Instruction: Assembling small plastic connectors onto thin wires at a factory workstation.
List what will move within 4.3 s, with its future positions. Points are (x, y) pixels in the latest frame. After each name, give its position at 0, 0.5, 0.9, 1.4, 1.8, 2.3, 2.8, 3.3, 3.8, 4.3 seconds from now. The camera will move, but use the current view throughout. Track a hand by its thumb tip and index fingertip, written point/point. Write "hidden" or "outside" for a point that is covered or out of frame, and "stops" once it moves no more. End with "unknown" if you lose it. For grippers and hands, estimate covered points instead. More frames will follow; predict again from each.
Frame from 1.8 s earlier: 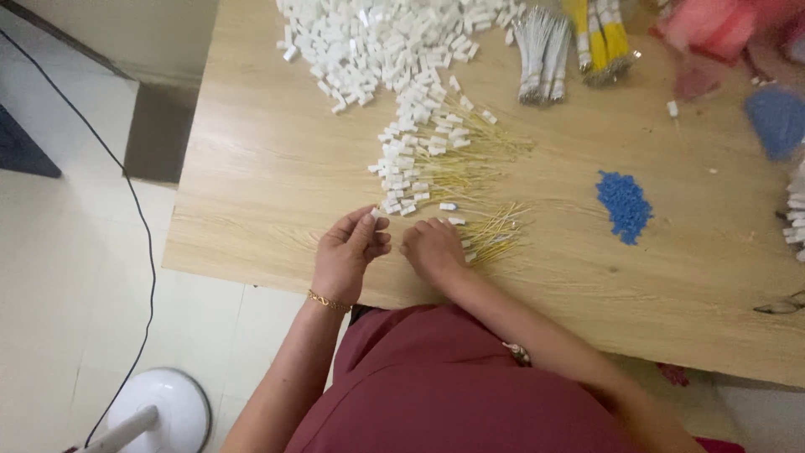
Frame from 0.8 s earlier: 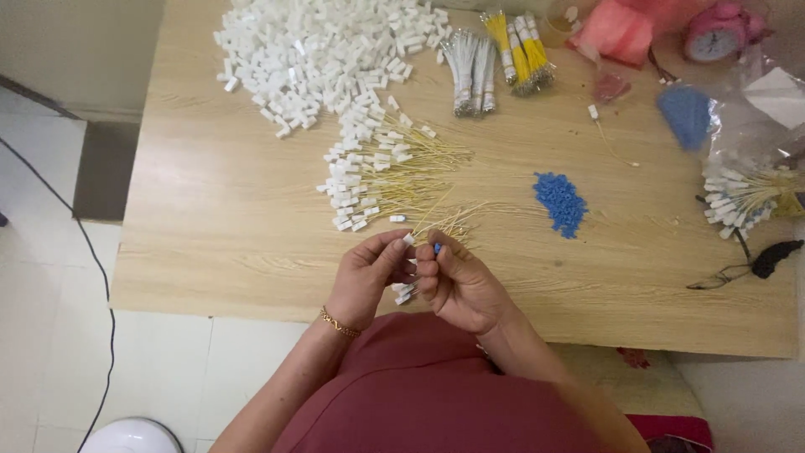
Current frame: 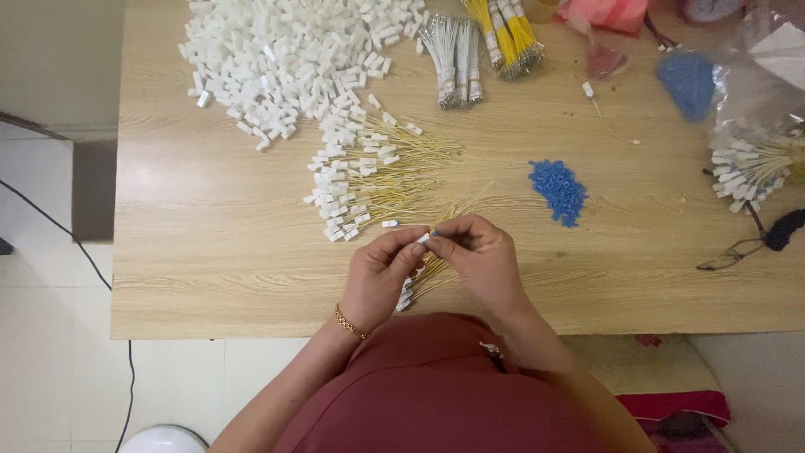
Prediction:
white connector with yellow wire: (424, 238) (425, 238) (425, 236) (396, 259) hidden hidden hidden hidden hidden hidden
white connector with yellow wire: hidden hidden hidden hidden hidden hidden (378, 179) (377, 217) (394, 220) (409, 216)
left hand: (420, 246)/(423, 230) (415, 241)/(422, 228) (416, 236)/(423, 227) (404, 266)/(405, 251) (381, 202)/(383, 190) (392, 167)/(392, 163) (383, 191)/(379, 182) (369, 218)/(373, 209) (398, 230)/(393, 214) (402, 221)/(409, 210)
right hand: (425, 242)/(436, 228) (429, 245)/(430, 232) (431, 249)/(431, 232) (549, 231)/(556, 231) (556, 218)/(559, 220) (552, 219)/(552, 223) (553, 228)/(556, 216) (544, 225)/(548, 219) (526, 221)/(532, 223) (453, 236)/(446, 226)

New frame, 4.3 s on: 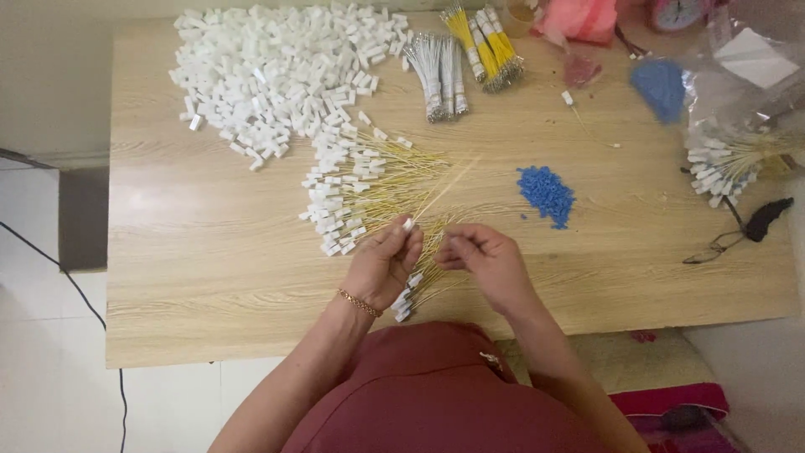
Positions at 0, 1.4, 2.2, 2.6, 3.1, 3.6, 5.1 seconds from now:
white connector with yellow wire: (409, 224) (430, 241) (432, 237) (435, 236) (432, 236) (433, 236) hidden
left hand: (402, 230)/(408, 219) (434, 247)/(431, 229) (436, 243)/(435, 224) (434, 243)/(434, 225) (433, 241)/(433, 225) (433, 242)/(432, 227) (393, 148)/(395, 143)
right hand: (454, 241)/(447, 232) (439, 246)/(432, 226) (441, 230)/(442, 220) (445, 242)/(444, 227) (440, 248)/(437, 225) (437, 260)/(438, 225) (520, 225)/(521, 223)

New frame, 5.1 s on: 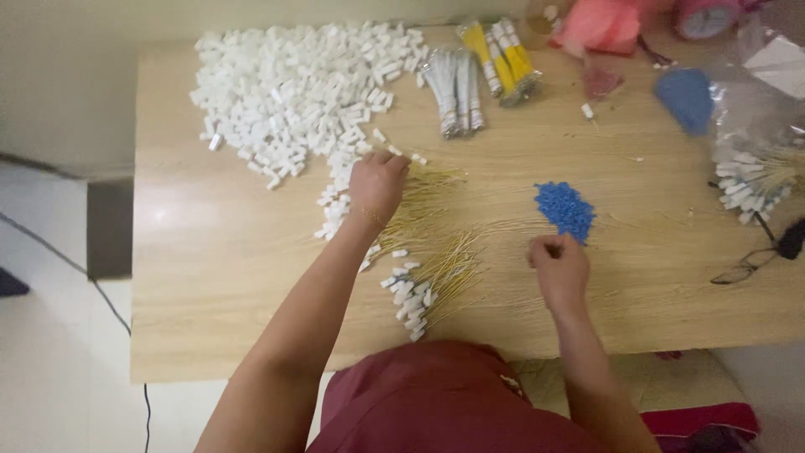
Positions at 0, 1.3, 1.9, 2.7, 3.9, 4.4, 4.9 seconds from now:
white connector with yellow wire: (419, 160) (438, 228) (434, 262) (448, 283) (421, 283) hidden hidden
small blue plastic insert: hidden (484, 244) (466, 267) hidden hidden hidden hidden
left hand: (405, 169)/(407, 164) (436, 233)/(440, 219) (435, 272)/(439, 251) (455, 290)/(458, 266) (424, 285)/(427, 276) (384, 203)/(388, 190) (389, 154)/(391, 159)
right hand: (536, 245)/(537, 244) (488, 251)/(483, 238) (473, 272)/(469, 268) (460, 273)/(463, 270) (529, 253)/(535, 248) (547, 235)/(546, 231) (569, 262)/(574, 256)

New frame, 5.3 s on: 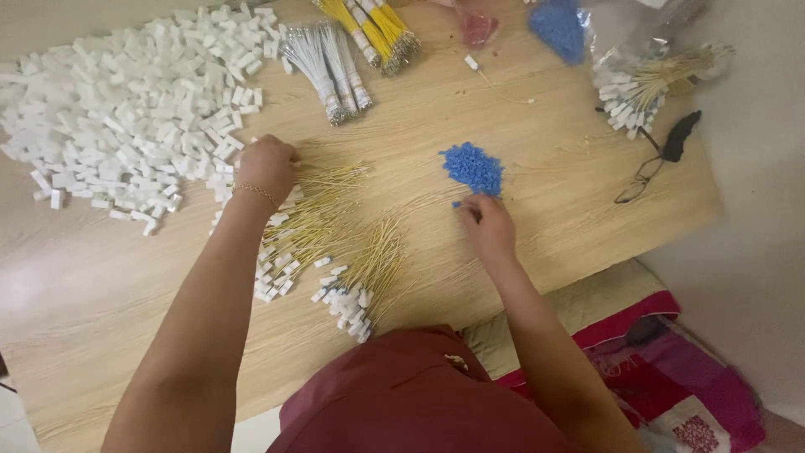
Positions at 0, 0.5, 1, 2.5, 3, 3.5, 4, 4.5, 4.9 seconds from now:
white connector with yellow wire: (265, 163) (254, 158) (339, 261) (370, 310) (370, 294) (352, 293) hidden hidden hidden
white connector with yellow wire: (254, 156) (254, 156) (254, 156) (254, 156) (254, 156) (254, 156) (248, 162) (241, 169) (234, 175)
small blue plastic insert: hidden hidden (409, 258) (379, 296) (378, 280) hidden hidden hidden hidden
left hand: (289, 167)/(297, 163) (254, 164)/(256, 148) (341, 264)/(347, 255) (378, 303)/(376, 282) (374, 293)/(374, 277) (359, 296)/(356, 283) (250, 163)/(258, 152) (256, 143)/(253, 147) (231, 201)/(231, 189)
right hand: (464, 211)/(467, 202) (463, 207)/(466, 206) (413, 265)/(403, 250) (382, 296)/(383, 290) (381, 295)/(377, 282) (435, 235)/(438, 228) (443, 206)/(450, 208) (440, 210)/(452, 202) (444, 206)/(449, 208)

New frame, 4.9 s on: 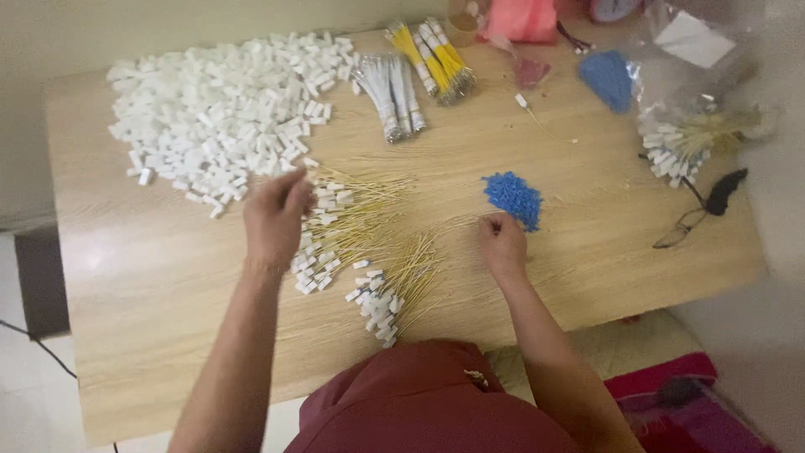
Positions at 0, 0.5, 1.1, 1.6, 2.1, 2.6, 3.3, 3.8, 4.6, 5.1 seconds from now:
white connector with yellow wire: (309, 164) (399, 262) (400, 263) (406, 268) (414, 278) (414, 272) (383, 284) hidden hidden hidden
white connector with yellow wire: hidden (310, 168) (310, 168) (310, 168) (310, 168) (310, 168) (310, 168) hidden hidden (306, 217)
left hand: (307, 184)/(306, 174) (401, 269)/(399, 247) (401, 273)/(398, 250) (409, 276)/(405, 256) (421, 284)/(416, 263) (415, 278)/(412, 261) (393, 288)/(392, 271) (313, 161)/(309, 164) (286, 140)/(283, 134) (309, 215)/(308, 211)
right hand: (485, 221)/(489, 224) (414, 269)/(412, 256) (436, 264)/(427, 255) (434, 270)/(426, 258) (433, 273)/(428, 267) (424, 283)/(418, 265) (530, 237)/(532, 229) (523, 232)/(529, 223) (520, 229)/(526, 229) (482, 242)/(472, 234)

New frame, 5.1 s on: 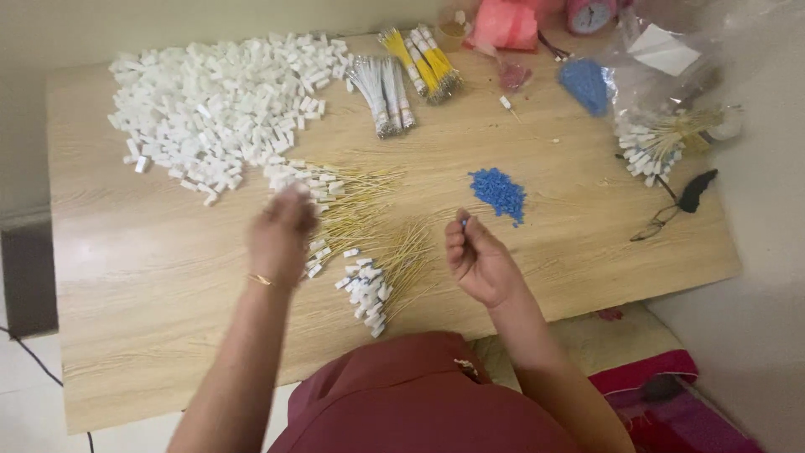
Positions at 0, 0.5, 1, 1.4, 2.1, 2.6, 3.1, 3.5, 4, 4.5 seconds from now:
white connector with yellow wire: (302, 190) (390, 240) (396, 242) (402, 249) (405, 249) (390, 259) (379, 276) hidden hidden hidden
small blue plastic insert: (464, 223) (445, 236) (424, 247) (413, 246) (410, 245) hidden hidden hidden hidden hidden
left hand: (304, 191)/(303, 189) (390, 246)/(390, 235) (396, 249)/(393, 236) (403, 256)/(401, 243) (402, 256)/(401, 243) (389, 261)/(389, 248) (379, 288)/(382, 282) (349, 262)/(351, 255) (356, 266)/(356, 259) (394, 301)/(374, 256)
right hand: (468, 222)/(458, 214) (452, 233)/(442, 228) (432, 246)/(425, 242) (418, 246)/(413, 232) (412, 256)/(406, 240) (417, 266)/(416, 257) (516, 223)/(523, 227) (518, 227)/(520, 230) (416, 248)/(412, 243) (424, 311)/(424, 307)

